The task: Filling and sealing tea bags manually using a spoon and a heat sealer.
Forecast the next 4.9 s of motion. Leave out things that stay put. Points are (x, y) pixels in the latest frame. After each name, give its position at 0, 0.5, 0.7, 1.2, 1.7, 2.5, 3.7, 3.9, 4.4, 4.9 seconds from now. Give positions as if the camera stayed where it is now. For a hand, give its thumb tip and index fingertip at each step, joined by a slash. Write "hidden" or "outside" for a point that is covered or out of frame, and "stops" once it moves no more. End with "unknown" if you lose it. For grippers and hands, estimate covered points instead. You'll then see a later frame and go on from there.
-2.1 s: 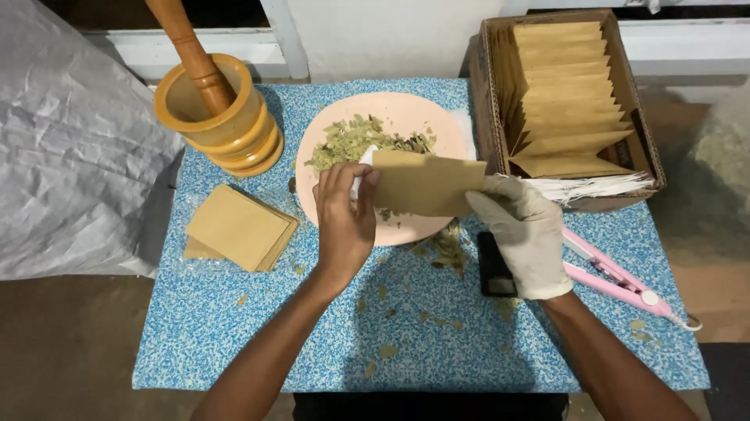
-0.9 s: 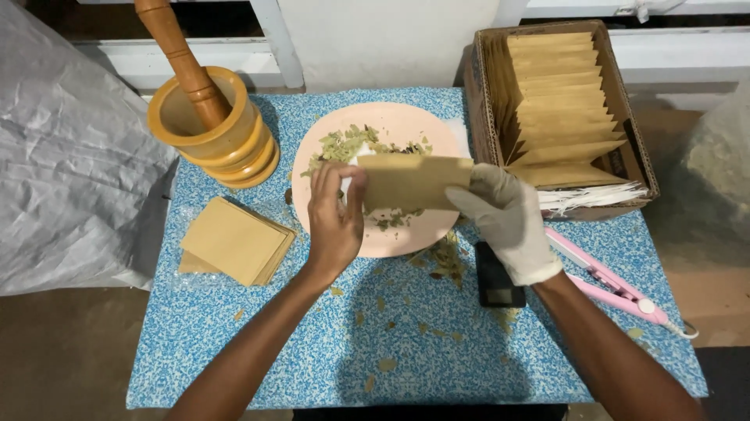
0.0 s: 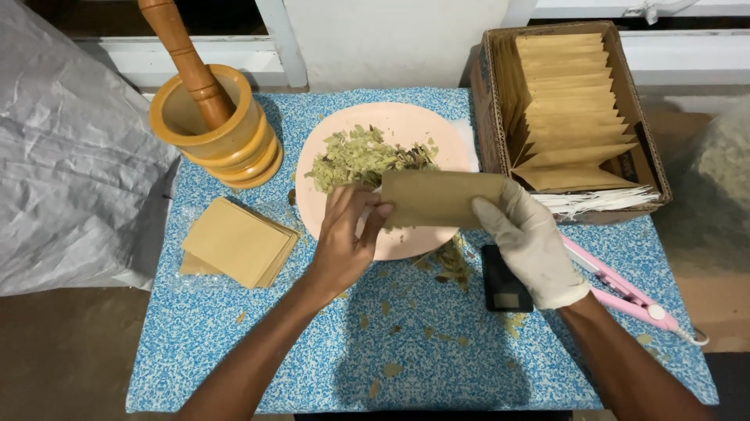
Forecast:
brown paper pouch: (442, 199) (442, 200) (429, 210) (423, 215) (407, 245) (403, 251) (393, 244) (396, 247) (408, 267) (402, 252)
white tea bag: (375, 183) (374, 185) (374, 186) (372, 187) (389, 188) (431, 220) (420, 216) (417, 213) (442, 235) (463, 203)
left hand: (388, 206)/(384, 209) (390, 212)/(388, 216) (371, 203)/(377, 204) (361, 197)/(372, 203) (397, 230)/(390, 208) (442, 281)/(435, 222) (433, 270)/(418, 225) (433, 268)/(413, 221) (448, 302)/(443, 247) (444, 276)/(418, 219)
right hand: (476, 206)/(466, 187) (481, 211)/(471, 182) (460, 225)/(449, 199) (454, 239)/(438, 207) (449, 274)/(429, 240) (421, 307)/(390, 232) (437, 276)/(413, 251) (454, 249)/(438, 238) (431, 252)/(421, 212) (463, 214)/(464, 188)

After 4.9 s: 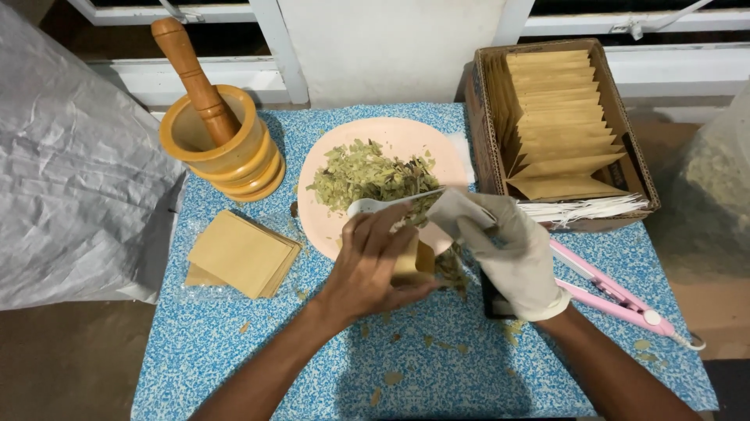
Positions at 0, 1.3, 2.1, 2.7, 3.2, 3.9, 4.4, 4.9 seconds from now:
brown paper pouch: (401, 260) (389, 241) (391, 245) (393, 251) stops
white tea bag: (458, 212) (445, 232) (437, 235) (432, 242) (428, 241) (429, 243) (427, 241) hidden
left hand: (443, 282)/(416, 228) (437, 267)/(399, 209) (435, 271)/(407, 212) (431, 276)/(410, 216) (433, 277)/(415, 218) stops
right hand: (459, 222)/(460, 197) (435, 248)/(437, 219) (435, 247)/(435, 222) (441, 248)/(439, 235) (426, 247)/(428, 238) (424, 253)/(428, 245) (421, 250)/(425, 242) (422, 252)/(424, 240)

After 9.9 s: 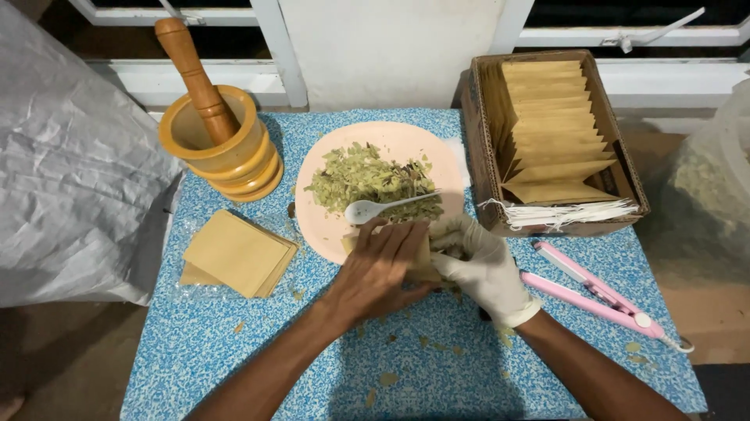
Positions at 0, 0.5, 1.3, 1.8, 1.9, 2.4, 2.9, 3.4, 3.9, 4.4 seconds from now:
left hand: (432, 283)/(425, 225) (432, 280)/(426, 223) (428, 279)/(424, 224) (430, 270)/(418, 214) (429, 271)/(418, 215) (430, 273)/(421, 220) (431, 277)/(423, 219) (430, 266)/(414, 210) (432, 267)/(413, 210) (433, 278)/(420, 218)
right hand: (413, 255)/(419, 240) (409, 255)/(414, 236) (405, 254)/(415, 239) (415, 254)/(423, 230) (417, 251)/(426, 228) (410, 252)/(418, 235) (410, 254)/(417, 239) (438, 233)/(435, 221) (436, 243)/(437, 243) (420, 246)/(418, 235)

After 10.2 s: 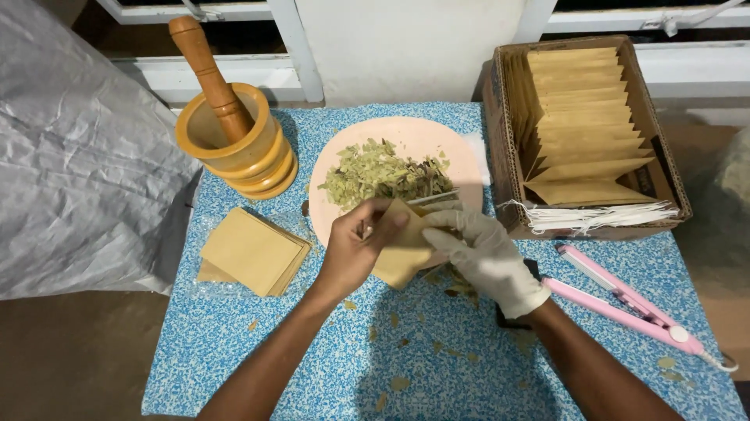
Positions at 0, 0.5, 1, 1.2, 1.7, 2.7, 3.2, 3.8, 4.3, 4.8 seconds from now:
brown paper pouch: (400, 246) (410, 258) (421, 267) (423, 270) (428, 276) (424, 272) (422, 263) (425, 262) (420, 265) (426, 267)
left hand: (404, 221)/(403, 208) (406, 220)/(407, 218) (424, 237)/(418, 234) (419, 234)/(418, 230) (420, 242)/(423, 235) (410, 235)/(413, 230) (404, 227)/(414, 225) (416, 231)/(419, 236) (417, 228)/(422, 243) (414, 231)/(417, 239)
right hand: (416, 239)/(405, 220) (432, 241)/(435, 201) (428, 234)/(424, 219) (427, 233)/(424, 223) (429, 237)/(428, 227) (451, 238)/(436, 215) (443, 236)/(435, 224) (445, 240)/(438, 237) (444, 238)/(437, 222) (446, 248)/(431, 233)

